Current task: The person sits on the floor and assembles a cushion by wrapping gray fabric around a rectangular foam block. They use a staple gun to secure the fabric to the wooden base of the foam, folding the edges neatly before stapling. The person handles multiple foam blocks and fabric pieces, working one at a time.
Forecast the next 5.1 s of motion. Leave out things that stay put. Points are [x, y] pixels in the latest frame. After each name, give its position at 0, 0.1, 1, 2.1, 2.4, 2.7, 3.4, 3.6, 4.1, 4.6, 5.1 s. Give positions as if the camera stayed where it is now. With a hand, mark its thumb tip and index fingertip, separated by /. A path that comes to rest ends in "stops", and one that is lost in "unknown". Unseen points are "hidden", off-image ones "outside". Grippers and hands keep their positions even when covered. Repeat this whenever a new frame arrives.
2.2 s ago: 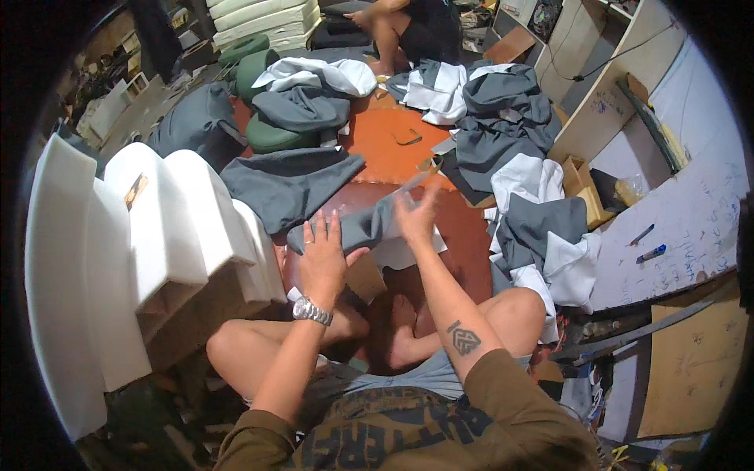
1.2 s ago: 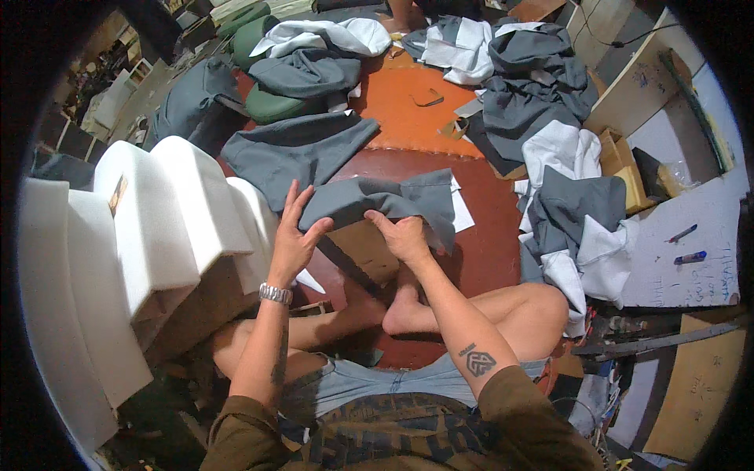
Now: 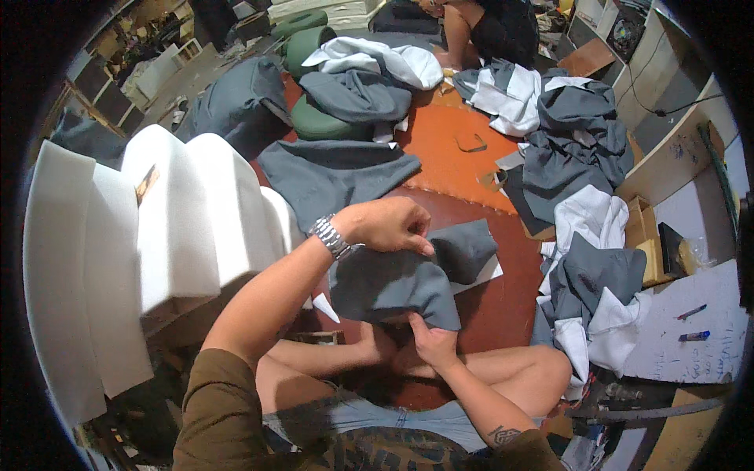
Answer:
foam and wood block with gray fabric cover: [389, 283] [389, 280] [395, 286] [397, 288] [396, 282] [397, 280] [394, 274] [392, 268] [393, 254] [385, 259] [401, 253]
left hand: [429, 253]/[413, 242] [432, 248]/[414, 239] [427, 261]/[401, 246] [408, 267]/[394, 258] [414, 238]/[395, 234] [384, 264]/[379, 253] [346, 271]/[343, 239] [372, 290]/[353, 246] [374, 266]/[365, 230] [365, 285]/[346, 252] [386, 262]/[374, 218]
right hand: [411, 311]/[414, 303] [411, 311]/[413, 303] [406, 315]/[412, 303] [405, 320]/[409, 312] [403, 319]/[408, 313] [403, 317]/[405, 312] [409, 304]/[414, 302] [414, 284]/[420, 285] [422, 266]/[433, 275] [411, 264]/[418, 259] [396, 254]/[401, 246]

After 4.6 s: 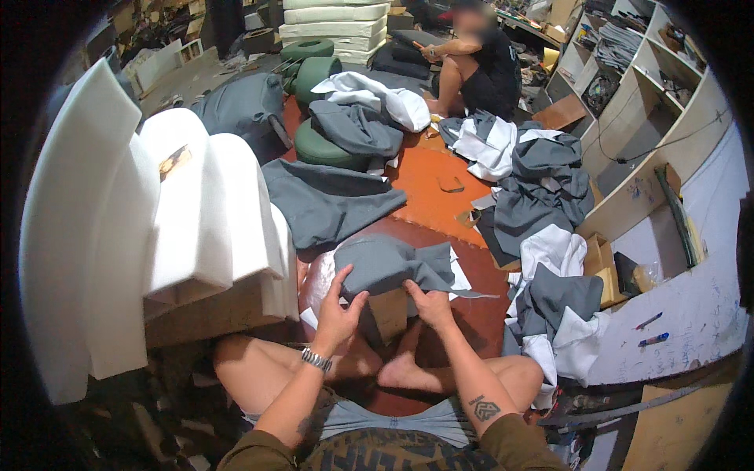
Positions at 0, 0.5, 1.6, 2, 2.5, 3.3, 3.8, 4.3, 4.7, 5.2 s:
foam and wood block with gray fabric cover: [384, 273] [397, 269] [402, 277] [403, 279] [393, 279] [390, 272] [380, 273] [370, 274] stops
yellow pneumatic staple gun: hidden hidden hidden hidden [520, 438] [424, 313] [452, 328] [448, 319] stops
left hand: [368, 293]/[351, 263] [384, 276]/[376, 237] [375, 274]/[380, 233] [376, 277]/[381, 234] [390, 276]/[391, 235] [393, 282]/[396, 241] [343, 245]/[334, 245] [336, 246]/[342, 256] [338, 252]/[344, 253] [370, 275]/[354, 257]
right hand: [406, 279]/[409, 277] [393, 269]/[395, 264] [463, 452]/[467, 449] [472, 448]/[476, 445] [517, 430]/[517, 427] [437, 321]/[426, 296] [457, 343]/[460, 319] [376, 253]/[374, 241] [340, 256]/[349, 253] [337, 246]/[338, 243]

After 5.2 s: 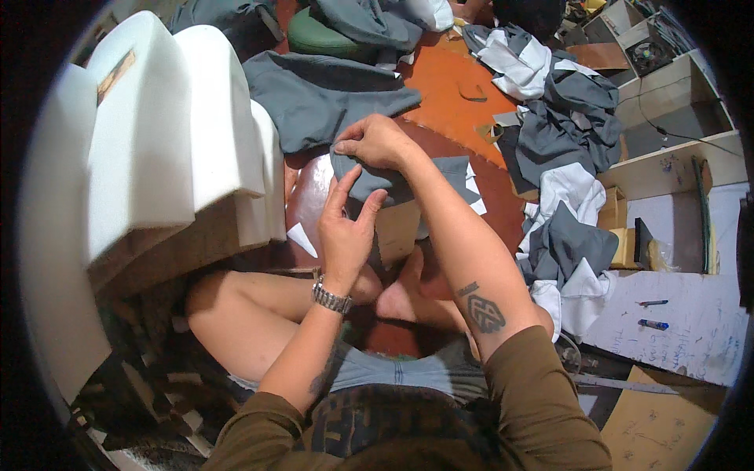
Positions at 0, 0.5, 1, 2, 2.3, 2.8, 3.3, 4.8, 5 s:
foam and wood block with gray fabric cover: [383, 194] [382, 192] [393, 177] [388, 179] [391, 179] [391, 172] [394, 171] [401, 214] [396, 172]
yellow pneumatic staple gun: [489, 273] [489, 273] [489, 273] [463, 258] [454, 240] [422, 231] [409, 233] [491, 284] [491, 284]
left hand: [380, 192]/[359, 168] [372, 192]/[362, 168] [371, 190]/[361, 158] [374, 192]/[365, 157] [374, 192]/[365, 158] [374, 192]/[370, 162] [372, 185]/[369, 162] [392, 262]/[365, 201] [351, 180]/[302, 134]
right hand: [336, 151]/[337, 148] [337, 154]/[340, 146] [427, 173]/[432, 160] [462, 275]/[469, 246] [455, 253]/[455, 221] [424, 242]/[427, 214] [407, 248]/[414, 218] [397, 260]/[402, 234] [428, 240]/[450, 229]

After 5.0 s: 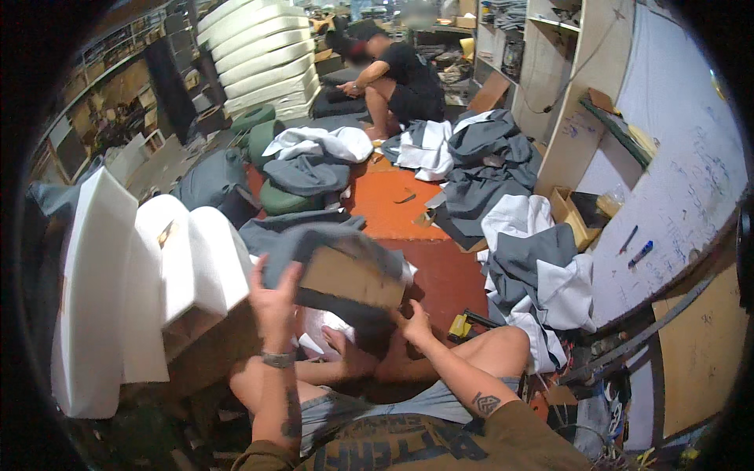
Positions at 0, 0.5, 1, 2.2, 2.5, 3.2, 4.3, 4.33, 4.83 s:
foam and wood block with gray fabric cover: [336, 268] [358, 254] [339, 258] [326, 305] [333, 293] [337, 302] [343, 292] [343, 292] [342, 282]
left hand: [294, 270]/[271, 258] [265, 315]/[288, 302] [310, 317]/[296, 310] [308, 325]/[301, 312] [317, 309]/[313, 293] [327, 340]/[324, 341] [311, 284]/[325, 273] stops
right hand: [390, 311]/[411, 300] [423, 218]/[429, 229] [360, 253]/[344, 215] [351, 332]/[339, 311] [360, 304]/[345, 276] [382, 292]/[360, 276] [357, 314]/[346, 293] [357, 315]/[346, 293] [366, 302]/[344, 280]

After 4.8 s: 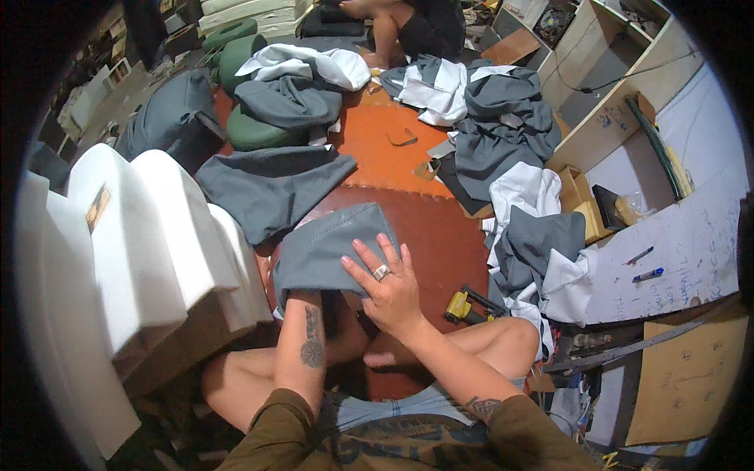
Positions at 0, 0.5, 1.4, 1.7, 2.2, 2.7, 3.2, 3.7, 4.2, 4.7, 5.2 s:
left hand: [289, 238]/[301, 225] [328, 290]/[335, 272] [334, 270]/[325, 264] [330, 270]/[318, 264] [331, 262]/[316, 254] [341, 257]/[329, 251] [345, 261]/[327, 254] [343, 258]/[326, 253] [336, 258]/[316, 250] [336, 261]/[313, 250] [340, 256]/[322, 250]
right hand: [369, 287]/[344, 260] [381, 278]/[357, 239] [340, 218]/[349, 210] [329, 211]/[336, 206] [329, 201]/[337, 198] [328, 206]/[335, 200] [331, 207]/[340, 202] [376, 172]/[386, 169] [380, 195]/[384, 188] [398, 168]/[393, 167] [377, 185]/[377, 188]

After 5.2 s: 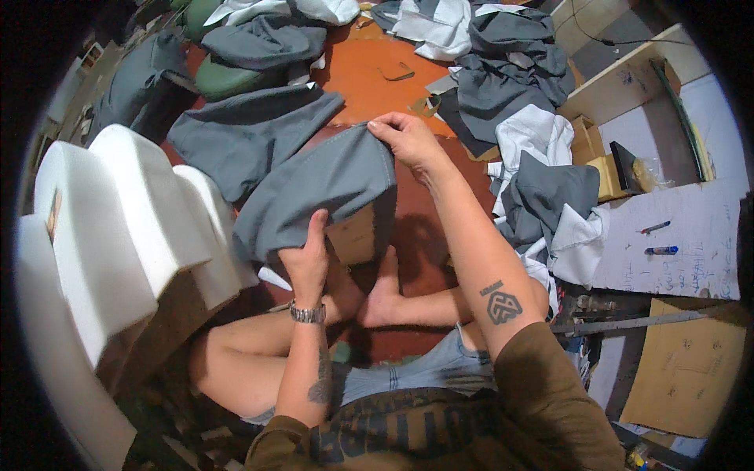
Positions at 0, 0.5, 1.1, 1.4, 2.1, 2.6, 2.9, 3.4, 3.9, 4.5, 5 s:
foam and wood block with gray fabric cover: [324, 191] [326, 188] [311, 199] [307, 202] [308, 231] [314, 260] [310, 259] [315, 251] [316, 232] [317, 231] [323, 218]
left hand: [322, 210]/[302, 204] [325, 210]/[306, 204] [331, 211]/[320, 209] [324, 208]/[315, 201] [357, 182]/[336, 169] [399, 203]/[370, 201] [362, 214]/[339, 217] [356, 184]/[336, 178] [402, 309]/[391, 294] [393, 282]/[378, 282] [376, 228]/[373, 230]
right hand: [366, 123]/[366, 126] [371, 196]/[379, 201] [369, 197]/[363, 170] [342, 211]/[338, 185] [349, 259]/[342, 248] [379, 278]/[374, 266] [375, 257]/[372, 249] [360, 246]/[367, 222] [370, 200]/[365, 179] [377, 201]/[374, 180] [362, 217]/[364, 196]

